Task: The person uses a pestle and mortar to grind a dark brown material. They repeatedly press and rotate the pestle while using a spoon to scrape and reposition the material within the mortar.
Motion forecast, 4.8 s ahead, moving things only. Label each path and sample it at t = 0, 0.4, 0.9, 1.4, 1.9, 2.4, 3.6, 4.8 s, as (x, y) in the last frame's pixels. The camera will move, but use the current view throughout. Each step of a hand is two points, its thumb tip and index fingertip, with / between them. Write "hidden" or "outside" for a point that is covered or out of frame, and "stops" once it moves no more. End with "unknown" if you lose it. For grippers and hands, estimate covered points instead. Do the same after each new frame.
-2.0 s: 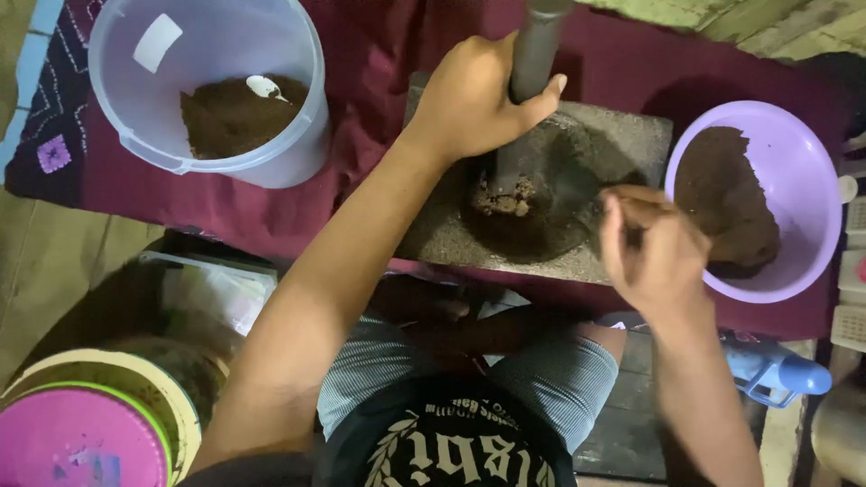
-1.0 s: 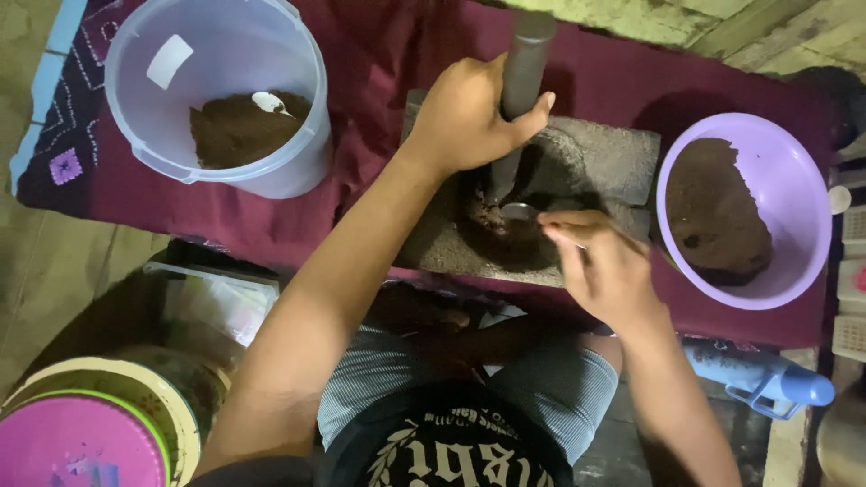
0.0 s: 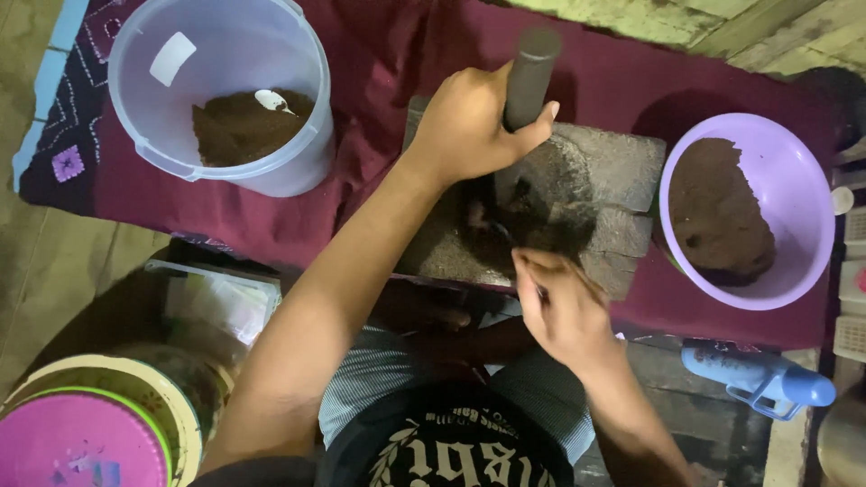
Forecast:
dark cylindrical pestle: (518, 114) (518, 112) (519, 112) (517, 111) (516, 112) (517, 111) (515, 113) (570, 210)
metal spoon: (520, 254) (522, 268) (539, 267) (548, 272) (562, 268) (557, 243) (603, 190) (587, 209)
left hand: (551, 109)/(511, 108) (551, 112)/(509, 111) (552, 113)/(510, 115) (549, 113)/(505, 113) (548, 113)/(505, 113) (550, 112)/(504, 115) (547, 113)/(503, 119) (644, 145)/(603, 213)
right hand: (519, 267)/(531, 277) (527, 279)/(520, 270) (545, 286)/(546, 295) (564, 320)/(559, 303) (572, 303)/(574, 298) (569, 264)/(571, 259) (627, 162)/(636, 173) (581, 117)/(593, 127)

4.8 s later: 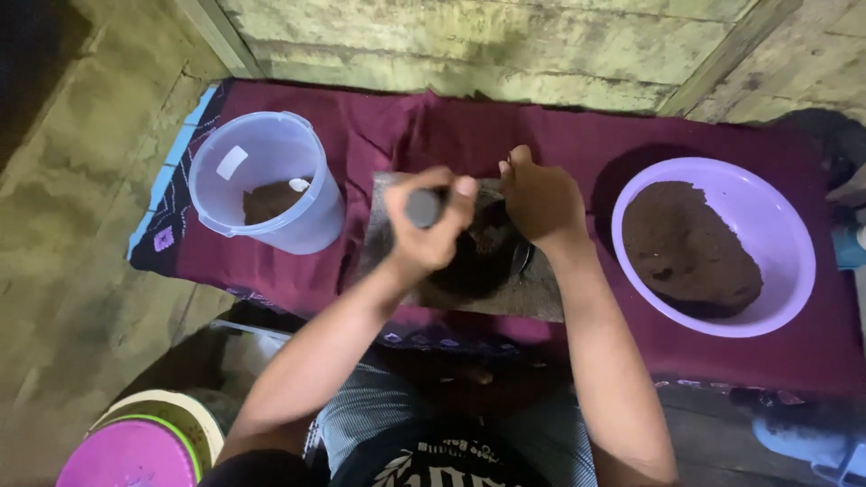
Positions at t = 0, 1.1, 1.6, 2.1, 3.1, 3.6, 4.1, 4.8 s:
left hand: (475, 176)/(465, 225) (461, 213)/(453, 247) (477, 178)/(471, 207) (469, 178)/(458, 210) (450, 206)/(441, 229) (472, 204)/(459, 241) (447, 191)/(439, 227) (441, 178)/(431, 212)
right hand: (507, 171)/(521, 178) (508, 164)/(519, 174) (508, 171)/(512, 170) stops

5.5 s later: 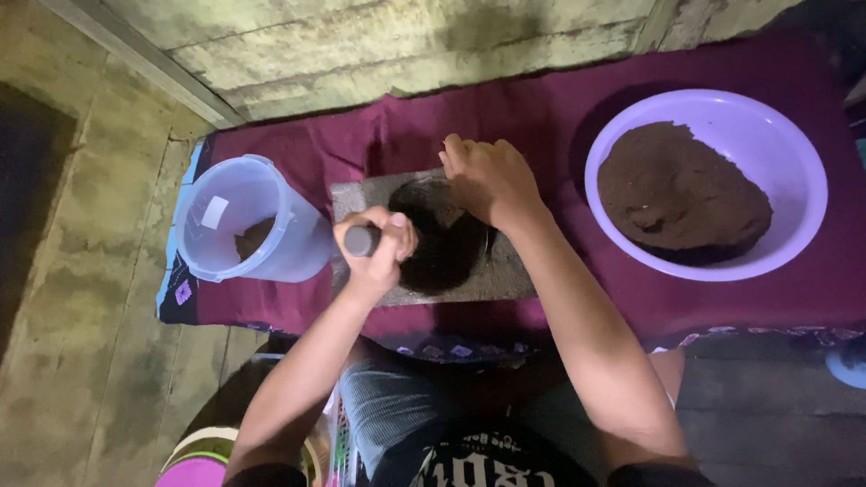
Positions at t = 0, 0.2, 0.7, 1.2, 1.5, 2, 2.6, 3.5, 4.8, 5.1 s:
dark cylindrical pestle: (383, 245) (366, 253) (403, 208) (395, 228) (363, 232) (392, 243) (369, 235) (344, 229) (337, 221) (340, 217)
metal spoon: (491, 233) (490, 234) (490, 231) (489, 231) (486, 228) (481, 223) (473, 216) (440, 229) (457, 229) (463, 236)
left hand: (406, 213)/(403, 250) (389, 225)/(382, 255) (435, 175)/(421, 207) (422, 190)/(407, 231) (386, 192)/(382, 231) (417, 208)/(408, 247) (385, 199)/(382, 241) (354, 195)/(354, 237) (341, 176)/(343, 207) (345, 172)/(345, 203)
right hand: (470, 163)/(461, 162) (457, 159)/(463, 167) (455, 166)/(461, 169) (454, 168)/(464, 168) (454, 165)/(462, 165) (455, 143)/(472, 157) (454, 138)/(459, 163) (426, 213)/(444, 211) (447, 210)/(460, 207) (448, 206)/(462, 212)

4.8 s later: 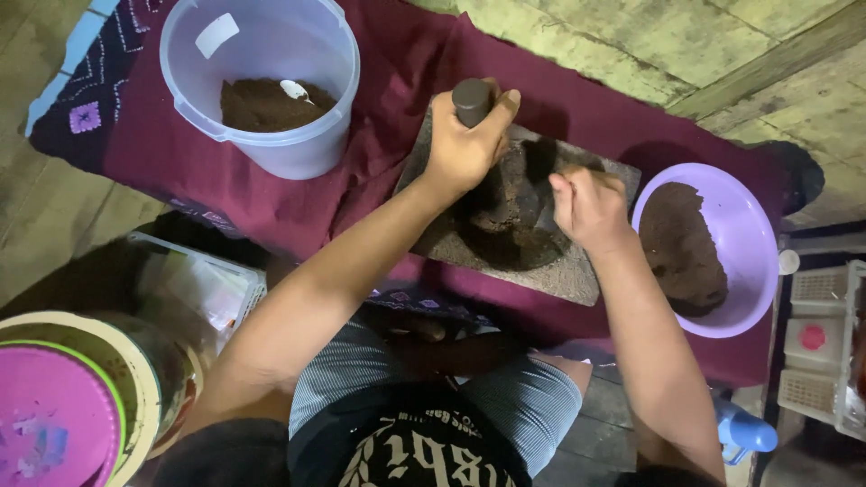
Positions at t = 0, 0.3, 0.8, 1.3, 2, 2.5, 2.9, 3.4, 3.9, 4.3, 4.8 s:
dark cylindrical pestle: (475, 138) (477, 134) (480, 131) (479, 133) (486, 140) (557, 181) (596, 200) (600, 206) (588, 195) (589, 206) (587, 203)
metal spoon: (552, 203) (550, 211) (551, 208) (544, 200) (587, 178) (605, 199) (610, 184) (597, 188) (585, 190) (601, 194) (605, 184)
left hand: (517, 90)/(494, 125) (520, 86)/(495, 122) (523, 83)/(503, 122) (522, 85)/(497, 127) (518, 88)/(508, 132) (612, 140)/(575, 191) (644, 187)/(613, 213) (644, 195)/(609, 219) (635, 179)/(594, 207) (637, 202)/(602, 216) (637, 209)/(602, 216)
right hand: (559, 179)/(563, 182) (554, 175)/(560, 187) (561, 171)/(559, 181) (541, 165)/(553, 169) (626, 136)/(605, 143) (646, 102)/(611, 134) (653, 96)/(618, 132) (629, 101)/(606, 124) (617, 94)/(598, 96) (625, 92)/(600, 118) (621, 93)/(598, 123)

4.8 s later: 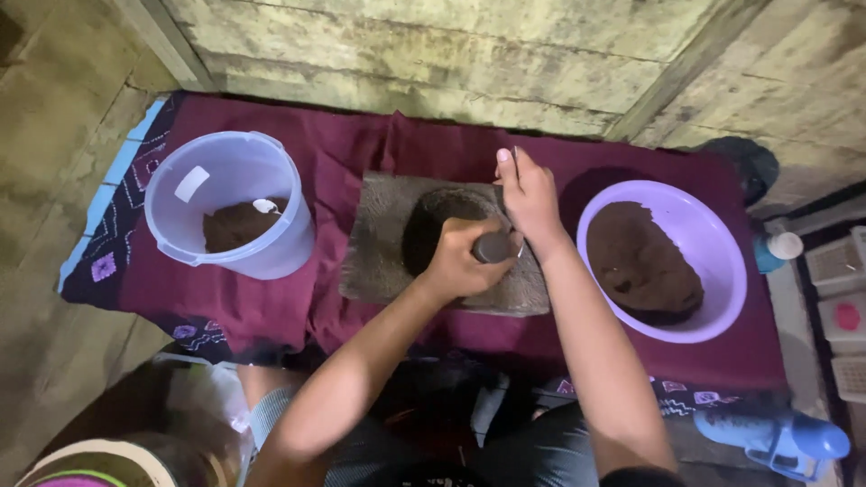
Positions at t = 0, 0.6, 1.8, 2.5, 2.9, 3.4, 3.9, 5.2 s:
dark cylindrical pestle: (480, 248) (476, 238) (444, 220) (441, 226) (438, 228) (424, 256) (401, 263) (394, 246)
metal spoon: (520, 223) (509, 226) (514, 218) (514, 223) (513, 224) (511, 240) (509, 250) (509, 253)
left hand: (522, 243)/(496, 255) (511, 224)/(486, 247) (475, 195)/(462, 214) (475, 202)/(446, 223) (471, 202)/(444, 226) (453, 227)/(436, 258) (425, 229)/(422, 270) (416, 216)/(409, 241)
right hand: (502, 150)/(499, 175) (496, 166)/(497, 187) (495, 148)/(496, 168) (493, 151)/(497, 169) (495, 151)/(500, 170) (498, 168)/(502, 187) (493, 179)/(501, 197) (491, 179)/(502, 193)

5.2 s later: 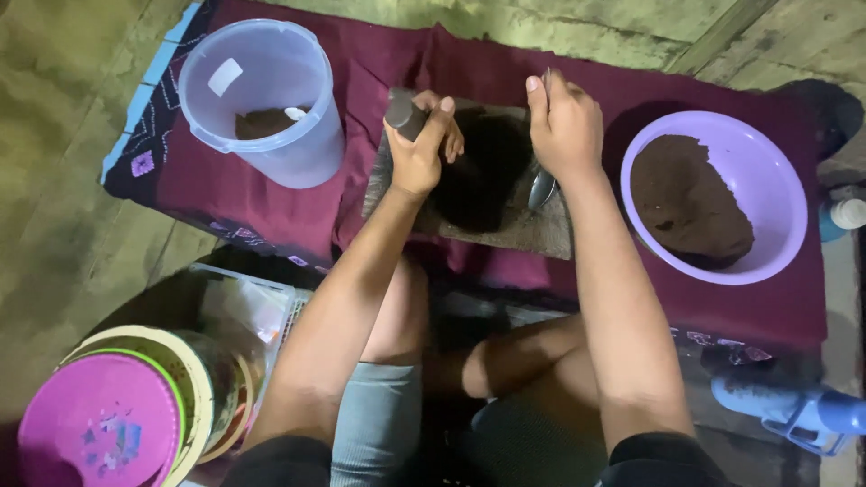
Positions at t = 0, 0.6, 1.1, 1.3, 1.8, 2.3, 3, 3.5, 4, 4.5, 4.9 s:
dark cylindrical pestle: (425, 135) (423, 151) (458, 172) (467, 179) (465, 164) (459, 165) (472, 173) (463, 166) (461, 169) (467, 165) (461, 167)
metal spoon: (545, 170) (541, 175) (543, 178) (540, 184) stops
left hand: (451, 100)/(441, 133) (451, 115)/(437, 153) (503, 148)/(479, 180) (510, 152)/(476, 185) (505, 131)/(476, 180) (502, 121)/(476, 176) (511, 143)/(491, 179) (497, 140)/(476, 167) (493, 136)/(477, 180) (500, 132)/(486, 175) (495, 124)/(475, 176)
right hand: (536, 82)/(546, 103) (533, 88)/(531, 105) (540, 85)/(536, 105) (537, 93)/(537, 109) (532, 97)/(539, 119) (529, 97)/(538, 119) (525, 88)/(537, 113) stops

